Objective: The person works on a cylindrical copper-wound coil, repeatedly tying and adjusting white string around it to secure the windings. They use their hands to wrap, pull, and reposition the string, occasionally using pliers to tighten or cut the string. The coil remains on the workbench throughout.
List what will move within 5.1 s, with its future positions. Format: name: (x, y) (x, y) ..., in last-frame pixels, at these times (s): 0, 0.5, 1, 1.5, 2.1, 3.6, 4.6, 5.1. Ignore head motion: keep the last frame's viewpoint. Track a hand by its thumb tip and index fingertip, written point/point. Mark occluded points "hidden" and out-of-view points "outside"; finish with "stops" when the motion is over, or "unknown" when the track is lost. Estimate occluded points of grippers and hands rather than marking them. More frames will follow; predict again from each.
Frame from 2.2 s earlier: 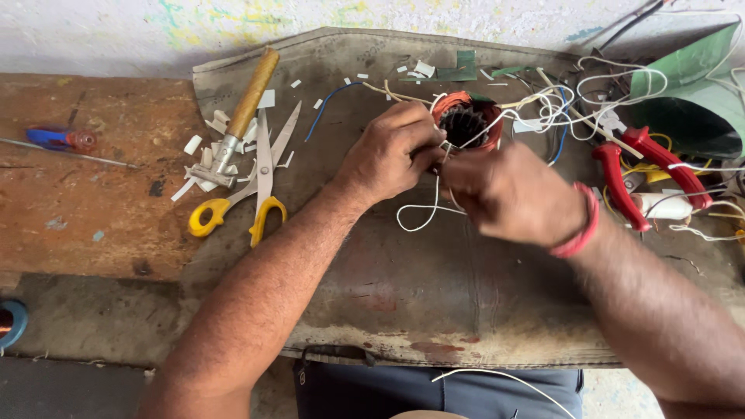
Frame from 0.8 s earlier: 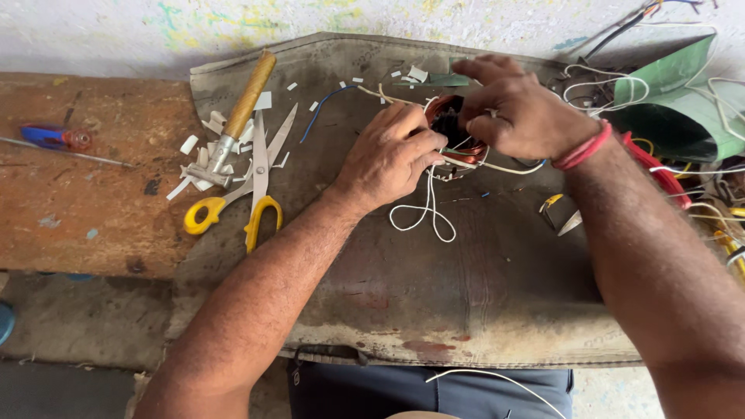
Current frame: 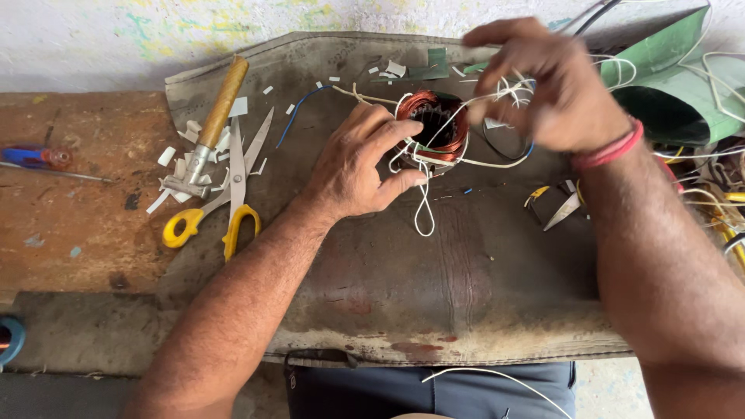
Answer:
white binding string: (436, 137) (417, 190) (413, 190) (436, 148) (444, 138) (453, 135) stops
left hand: (422, 181)/(414, 134) (412, 164)/(413, 138) (404, 157)/(412, 136) (426, 175)/(422, 150) (441, 173)/(447, 155) (453, 163)/(454, 162) (466, 160)/(464, 157) (457, 163)/(459, 158)
right hand: (481, 116)/(484, 99) (436, 175)/(424, 152) (432, 175)/(415, 146) (472, 171)/(454, 146) (472, 160)/(450, 121) stops

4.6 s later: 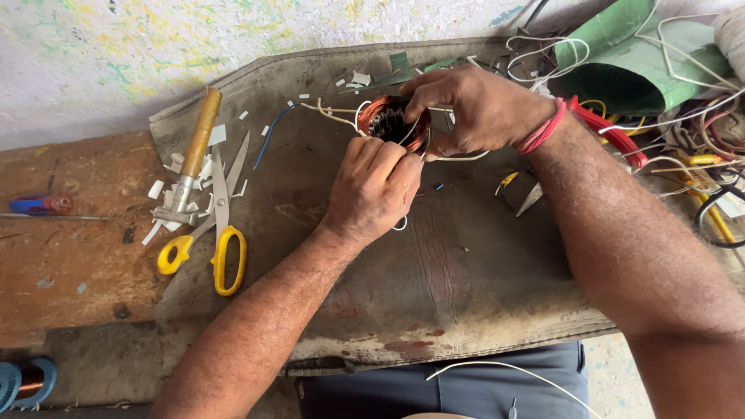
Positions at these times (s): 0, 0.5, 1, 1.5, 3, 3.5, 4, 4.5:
white binding string: (409, 136) (412, 137) (412, 138) (419, 151) (414, 146) (417, 144) stops
right hand: (433, 154)/(412, 122) (434, 158)/(411, 125) (431, 157)/(411, 129) (429, 154)/(410, 132) (434, 161)/(428, 151) stops

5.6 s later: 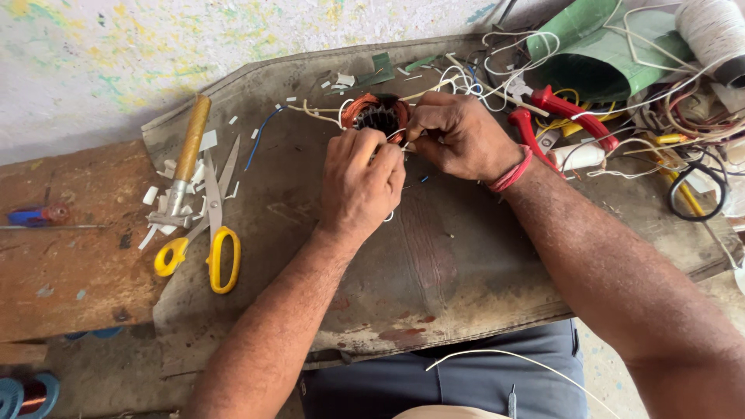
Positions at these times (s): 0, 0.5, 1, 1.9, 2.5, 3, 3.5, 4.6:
copper-wound cylindrical coil: (376, 119) (376, 116) (374, 121) (368, 118) (376, 132) (380, 135) (383, 137) (374, 144)
white binding string: (397, 135) (401, 133) (398, 132) (413, 110) (380, 144) (391, 122) (417, 129) (453, 212)
left hand: (398, 155)/(393, 159) (406, 153)/(401, 153) (401, 160)/(395, 149) (412, 150)/(404, 143) (349, 155)/(345, 150) (355, 160)/(370, 144) (350, 162)/(370, 148) (513, 317)/(498, 312)
right hand: (415, 146)/(414, 140) (418, 148)/(417, 140) (423, 140)/(424, 130) (423, 142)/(425, 131) (439, 116)/(434, 106) (449, 30)/(435, 48) outside/(550, 2) (406, 191)/(436, 174)

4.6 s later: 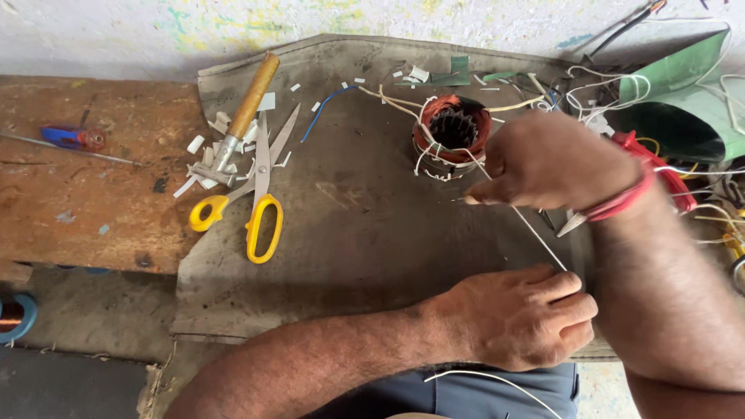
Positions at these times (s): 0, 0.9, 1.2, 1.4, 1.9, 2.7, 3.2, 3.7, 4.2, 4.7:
white binding string: (524, 221) (494, 148) stops
left hand: (570, 337)/(554, 330) (438, 163)/(448, 139) (435, 162)/(443, 139) (427, 163)/(442, 142) (435, 168)/(449, 134) (438, 187)/(451, 133) (442, 182)/(445, 141) (439, 173)/(446, 141) (433, 173)/(446, 137) (449, 183)/(442, 117)
right hand: (475, 190)/(507, 179) (477, 61)/(477, 90) (449, 63)/(463, 89) (451, 57)/(465, 85) (457, 53)/(470, 82) (480, 35)/(488, 66) (483, 31)/(490, 65) (491, 32)/(494, 62) (492, 26)/(496, 60) (487, 27)/(492, 58)

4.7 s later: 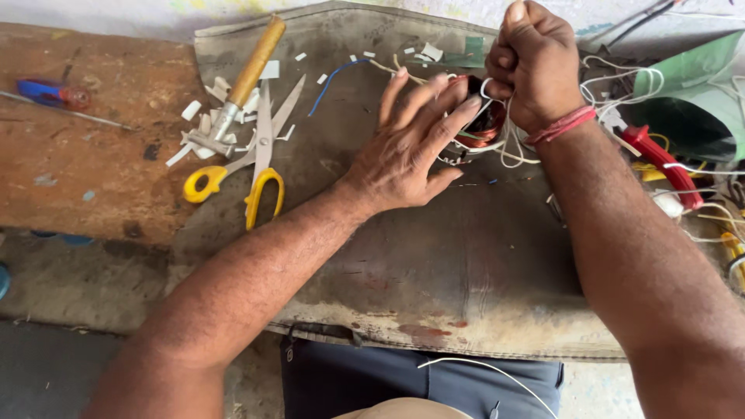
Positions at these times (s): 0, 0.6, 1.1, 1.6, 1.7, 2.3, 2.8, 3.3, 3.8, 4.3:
copper-wound cylindrical coil: (475, 119) (469, 117) (485, 114) (477, 113) (482, 91) (489, 107) (498, 102) (492, 103) (486, 104) (502, 103)
white binding string: (508, 140) (505, 147) (510, 146) (482, 146) (538, 112) (482, 152) (503, 149) (532, 93) (492, 49) (509, 32)
left hand: (457, 172)/(462, 100) (463, 166)/(439, 49) (447, 143)/(458, 108) (452, 139)/(449, 126) (451, 142)/(442, 128) (442, 137)/(457, 103) (461, 129)/(462, 120) (527, 98)/(523, 91) (484, 68)/(483, 69) (447, 27)/(452, 33)
right hand: (515, 7)/(516, 42) (540, 8)/(528, 50) (545, 9)/(534, 52) (500, 64)/(494, 98) (450, 115)/(450, 141) (402, 212)/(422, 206) (428, 211)/(447, 200) (484, 123)/(484, 105) (462, 144)/(478, 107) (601, 57)/(606, 43)

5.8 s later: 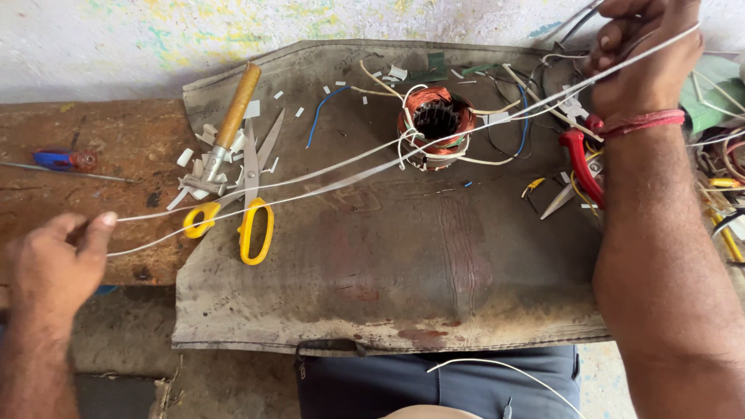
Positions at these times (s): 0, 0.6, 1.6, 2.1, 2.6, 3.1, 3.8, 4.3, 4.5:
white binding string: (338, 185) (317, 191) (342, 184) (236, 190) (288, 197) (358, 181) (364, 175) (360, 180) (361, 181)
left hand: (100, 214)/(82, 226) (479, 141)/(472, 66) (329, 136)/(327, 142) (395, 138)/(387, 150) (420, 97)/(415, 117) (372, 74)/(353, 103) (369, 96)/(346, 122) (381, 102)/(358, 130) (395, 116)/(363, 148)
right hand: outside/(623, 19) outside/(550, 83) (513, 66)/(472, 87) (407, 145)/(408, 133) (412, 129)/(426, 127) (425, 145)/(445, 147) (422, 182)/(436, 190) (413, 172)/(429, 175) (400, 168)/(417, 167)

